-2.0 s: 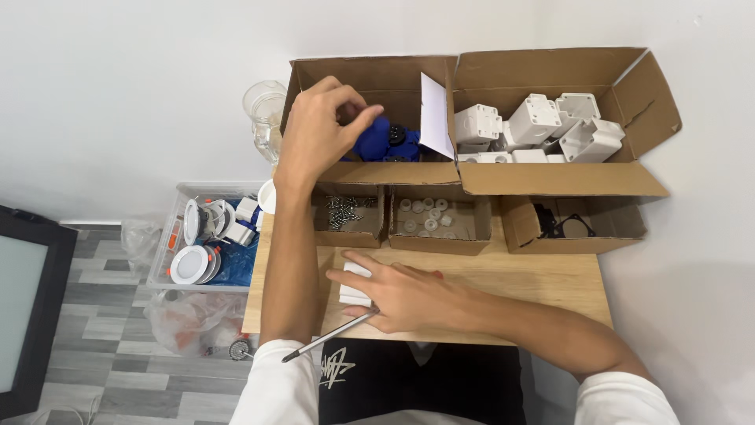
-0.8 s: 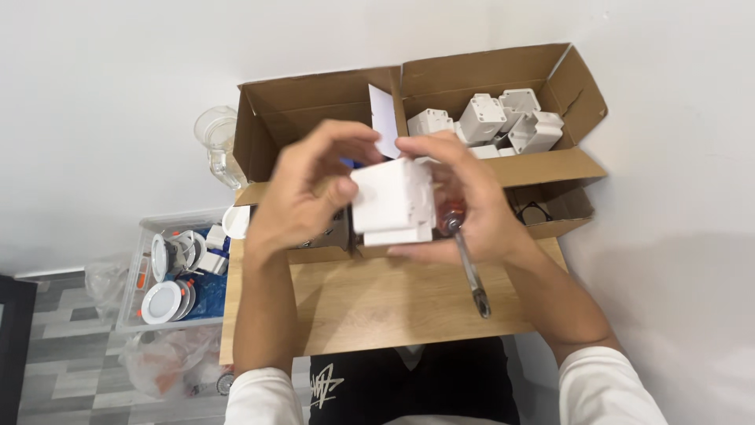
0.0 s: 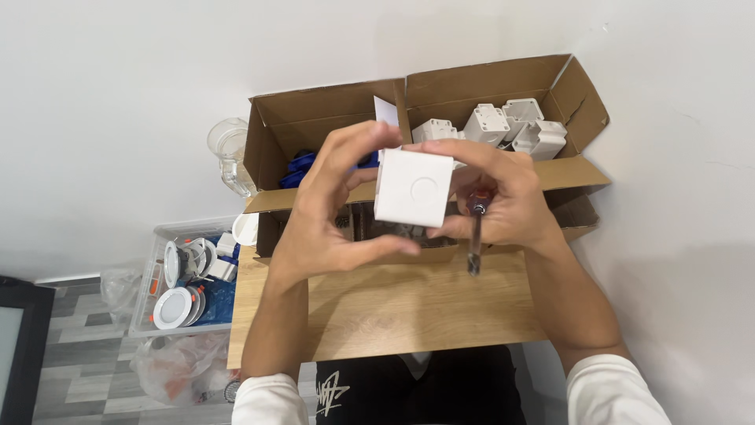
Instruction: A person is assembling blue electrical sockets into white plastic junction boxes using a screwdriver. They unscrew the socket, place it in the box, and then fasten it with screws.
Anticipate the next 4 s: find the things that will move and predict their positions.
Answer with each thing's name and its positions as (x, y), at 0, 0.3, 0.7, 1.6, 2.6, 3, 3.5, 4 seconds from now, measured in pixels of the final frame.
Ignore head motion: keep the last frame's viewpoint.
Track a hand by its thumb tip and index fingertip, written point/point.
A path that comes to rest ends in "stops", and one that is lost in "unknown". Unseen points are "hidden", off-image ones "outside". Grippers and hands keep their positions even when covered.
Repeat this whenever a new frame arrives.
white plastic junction box: (413, 188) (407, 187) (406, 185) (413, 170) (468, 127) (420, 191) stops
orange-handled screwdriver: hidden hidden (463, 211) (458, 202) (478, 149) (468, 134) (358, 247) (470, 345)
left hand: (416, 252)/(380, 131) (408, 226)/(393, 141) (399, 203)/(397, 169) (417, 217)/(396, 151) (389, 177)/(377, 153) (380, 173)/(370, 151) (335, 181)/(326, 141) (235, 166)/(253, 129)
right hand: (424, 232)/(431, 150) (425, 242)/(428, 153) (428, 208)/(429, 131) (432, 207)/(439, 127) (477, 157)/(468, 102) (459, 138)/(465, 114) (434, 246)/(423, 239) (506, 323)/(502, 315)

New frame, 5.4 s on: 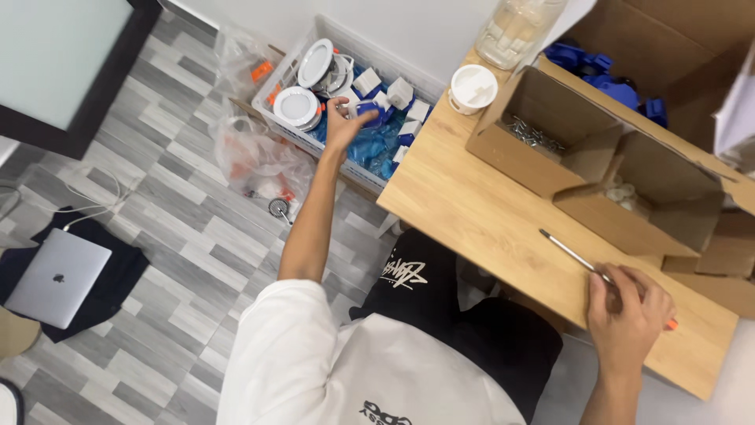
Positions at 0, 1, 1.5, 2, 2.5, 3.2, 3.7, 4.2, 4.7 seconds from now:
orange-handled screwdriver: (602, 275) (460, 252) stops
white junction box with blue socket: (373, 110) (409, 224) (409, 223) (410, 224) (415, 221) (422, 216) (418, 211) (416, 215) (417, 209)
left hand: (378, 110)/(348, 101) (421, 250)/(404, 202) (421, 248)/(403, 202) (423, 250)/(404, 202) (425, 248)/(406, 200) (430, 242)/(410, 199) (427, 241)/(408, 198) (424, 239)/(407, 201) (425, 234)/(414, 189)
right hand: (596, 271)/(603, 268) (405, 207)/(404, 206) (407, 212)/(405, 207) (416, 215)/(402, 214) (416, 214)/(404, 219) (430, 206)/(410, 213) (434, 199)/(424, 193) (470, 120)/(460, 117) (495, 191)/(503, 173)

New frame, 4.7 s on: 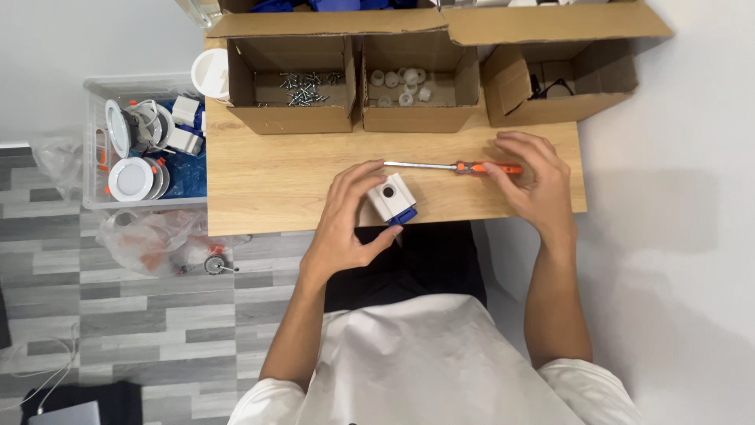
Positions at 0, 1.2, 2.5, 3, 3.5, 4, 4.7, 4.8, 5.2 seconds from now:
orange-handled screwdriver: (453, 166) (507, 228) (492, 231) stops
left hand: (405, 228)/(387, 177) (412, 217)/(396, 186) stops
right hand: (485, 165)/(494, 144) (561, 232)/(565, 227) (532, 236)/(529, 234) (525, 246)/(543, 232) (530, 236)/(529, 224) (531, 225)/(523, 220) (529, 230)/(525, 216) (528, 234)/(531, 215) (520, 242)/(530, 212)

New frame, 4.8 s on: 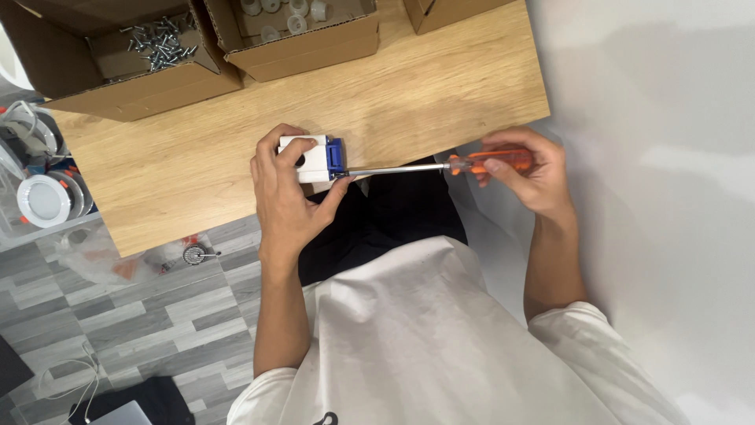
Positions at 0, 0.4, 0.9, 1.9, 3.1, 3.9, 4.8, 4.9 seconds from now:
orange-handled screwdriver: (441, 165) (439, 167) (448, 168) (446, 172) (447, 173) (444, 185) (405, 196) (411, 194)
small silver screw: hidden hidden hidden hidden hidden (339, 185) (201, 181) (155, 119)
left hand: (350, 176)/(309, 143) (351, 177)/(310, 144) (351, 177)/(311, 143) (346, 177)/(312, 145) (347, 180)/(311, 144) (318, 231)/(263, 157) (222, 176)/(221, 162) (181, 107)/(163, 113)
right hand: (486, 163)/(487, 139) (478, 174)/(484, 135) (491, 173)/(500, 156) (506, 159)/(488, 161) (482, 189)/(497, 160) (481, 200)/(490, 187) (442, 211)/(442, 198) (448, 209)/(452, 198)

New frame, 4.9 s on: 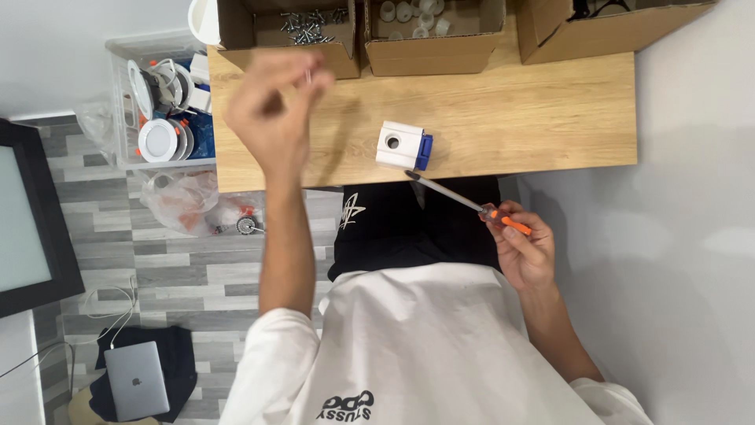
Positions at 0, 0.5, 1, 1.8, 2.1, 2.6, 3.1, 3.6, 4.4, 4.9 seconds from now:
orange-handled screwdriver: (474, 207) (522, 177) (540, 168) (530, 153) (526, 150) (518, 151) (516, 148) (514, 154) (515, 141) (512, 148)
white junction box with blue socket: (403, 146) (403, 146) (398, 140) (403, 116) (402, 119) (401, 122) (399, 122) stops
left hand: (328, 71)/(315, 72) (334, 43)/(321, 22) (412, 162)/(411, 119) (429, 138)/(419, 111) (429, 141)/(419, 112) (428, 149)/(423, 117) (423, 149)/(421, 118) (422, 144)/(421, 115) stops
right hand: (505, 230)/(514, 219) (561, 208)/(570, 195) (616, 172)/(609, 166) (600, 145)/(602, 150) (594, 144)/(597, 148) (595, 138)/(574, 140) (564, 153)/(573, 139) (564, 150)/(564, 139) (559, 144)/(568, 130) (566, 138)/(557, 129)

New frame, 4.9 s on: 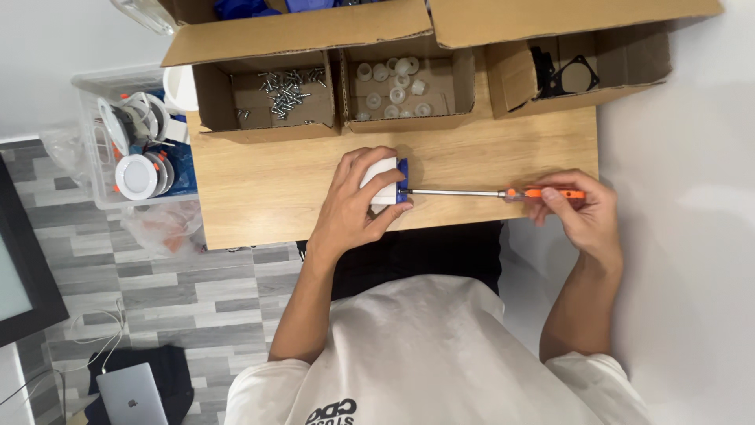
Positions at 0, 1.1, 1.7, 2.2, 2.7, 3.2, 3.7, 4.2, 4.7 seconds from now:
left hand: (410, 203)/(404, 177) (410, 199)/(401, 174) (412, 199)/(402, 173) (411, 199)/(401, 173) (411, 198)/(402, 173) (411, 198)/(400, 173) (409, 197)/(399, 172) (411, 199)/(400, 174) (399, 195)/(399, 194)
right hand: (546, 188)/(537, 177) (548, 182)/(537, 197) (546, 187)/(536, 197) (539, 205)/(540, 178) (533, 209)/(552, 192) (544, 205)/(554, 194) (536, 203)/(547, 196) (538, 206)/(545, 194) (544, 205)/(553, 195)

